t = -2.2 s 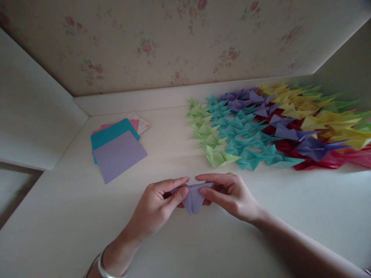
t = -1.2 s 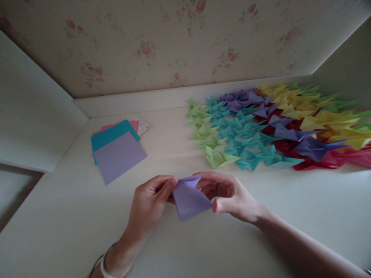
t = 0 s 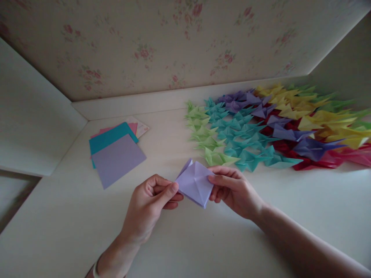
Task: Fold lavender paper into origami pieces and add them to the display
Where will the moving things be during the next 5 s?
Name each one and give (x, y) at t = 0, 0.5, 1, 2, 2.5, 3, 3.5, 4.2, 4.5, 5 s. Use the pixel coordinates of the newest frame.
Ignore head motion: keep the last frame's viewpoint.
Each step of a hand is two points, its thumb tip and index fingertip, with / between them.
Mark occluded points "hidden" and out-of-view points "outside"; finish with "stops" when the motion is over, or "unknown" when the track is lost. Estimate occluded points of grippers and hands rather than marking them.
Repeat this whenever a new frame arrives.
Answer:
folded lavender origami boat: (195, 182) (193, 182) (198, 196) (201, 194) (200, 193) (200, 194) (198, 196) (195, 203) stops
left hand: (181, 184)/(173, 189) (179, 183)/(170, 188) (181, 191)/(183, 188) (183, 200)/(200, 203) (184, 193)/(189, 193) (189, 193)/(192, 193) (190, 195)/(192, 203) (188, 196)/(189, 206) (189, 195)/(187, 208) (189, 194)/(186, 208)
right hand: (208, 177)/(203, 175) (206, 175)/(200, 176) (211, 182)/(206, 181) (196, 189)/(201, 186) (195, 189)/(200, 184) (195, 190)/(199, 187) (193, 193)/(198, 190) (194, 189)/(195, 192) (194, 191)/(193, 191) (194, 189)/(193, 185)

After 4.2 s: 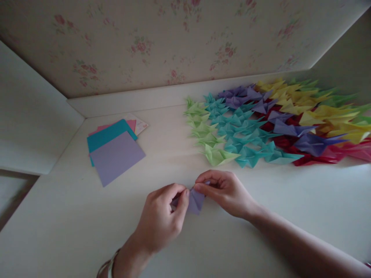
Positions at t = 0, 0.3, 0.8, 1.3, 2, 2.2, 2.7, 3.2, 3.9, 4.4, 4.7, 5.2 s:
folded lavender origami boat: (195, 200) (193, 200) (194, 201) (183, 181) (191, 191) (193, 189) (183, 175) (187, 179) (198, 191) (191, 191) (186, 199) (184, 199)
left hand: (188, 193)/(189, 203) (189, 192)/(187, 205) (189, 191)/(186, 205) (178, 175)/(179, 185) (178, 191)/(192, 187) (186, 193)/(195, 183) (184, 186)/(189, 193) (191, 188)/(186, 172) (188, 200)/(199, 180) (181, 194)/(189, 180) (187, 185)/(183, 169) (183, 182)/(183, 183)
right hand: (195, 186)/(195, 189) (194, 188)/(193, 187) (194, 186)/(193, 182) (196, 180)/(188, 172) (202, 179)/(196, 175) (203, 177)/(197, 177) (194, 202)/(188, 178) (194, 195)/(182, 180) (209, 192)/(191, 181) (204, 193)/(189, 182) (196, 202)/(182, 198) (190, 190)/(187, 195)

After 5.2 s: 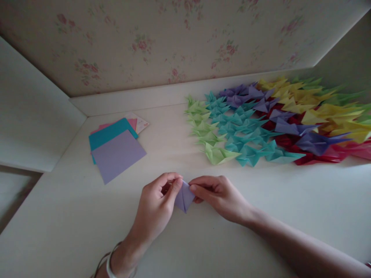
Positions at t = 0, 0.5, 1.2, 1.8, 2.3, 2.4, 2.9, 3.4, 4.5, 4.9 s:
folded lavender origami boat: (184, 196) (185, 196) (186, 192) (195, 180) (196, 182) (196, 183) (192, 186) (193, 190) (196, 196) (195, 204)
left hand: (183, 180)/(184, 181) (181, 180)/(178, 175) (180, 178)/(174, 180) (186, 188)/(189, 183) (185, 188)/(190, 179) (184, 187)/(189, 181) (182, 186)/(188, 184) (189, 186)/(189, 173) (191, 185)/(192, 187) (191, 186)/(188, 200)
right hand: (190, 188)/(187, 193) (185, 200)/(182, 188) (184, 211)/(183, 192) (202, 179)/(196, 173) (203, 189)/(192, 175) (203, 192)/(191, 177) (199, 184)/(197, 186) (198, 184)/(196, 185) (192, 190)/(193, 178) (192, 184)/(189, 181)

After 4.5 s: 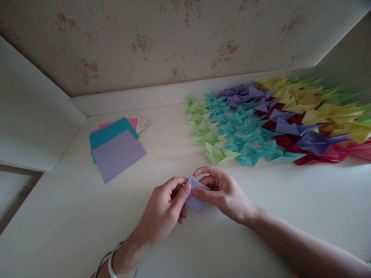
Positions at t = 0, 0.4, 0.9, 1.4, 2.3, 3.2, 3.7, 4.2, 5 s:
folded lavender origami boat: (197, 195) (195, 204) (199, 211) (192, 192) (193, 189) (196, 197) (198, 195) (197, 190) (187, 178)
left hand: (191, 184)/(193, 186) (191, 186)/(188, 200) (196, 191)/(192, 204) (182, 182)/(188, 183) (192, 190)/(194, 200) (186, 198)/(190, 188) (190, 189)/(199, 187) (188, 193)/(188, 208) (184, 181)/(185, 174)
right hand: (192, 190)/(193, 178) (193, 184)/(190, 181) (195, 186)/(192, 178) (204, 196)/(192, 185) (200, 188)/(190, 185) (210, 194)/(202, 195) (199, 188)/(192, 187) (193, 192)/(190, 190) (198, 179)/(191, 175)

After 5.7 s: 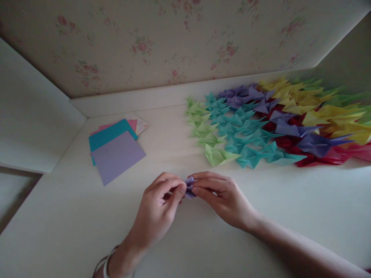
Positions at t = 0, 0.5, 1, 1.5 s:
left hand: (185, 186)/(189, 190) (183, 184)/(184, 188) (183, 185)/(187, 189) (175, 178)/(174, 180)
right hand: (195, 189)/(189, 191) (198, 181)/(193, 183) (197, 184)/(190, 184) (201, 177)/(195, 179)

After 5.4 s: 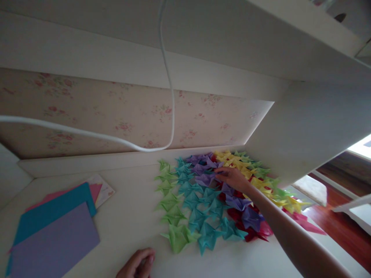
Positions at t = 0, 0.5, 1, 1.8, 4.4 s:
flat lavender paper sheet: (55, 246) (55, 246) (61, 248) (67, 269) hidden
right hand: (216, 176)/(213, 173) (219, 170)/(218, 170) (215, 254)/(211, 265) outside unknown

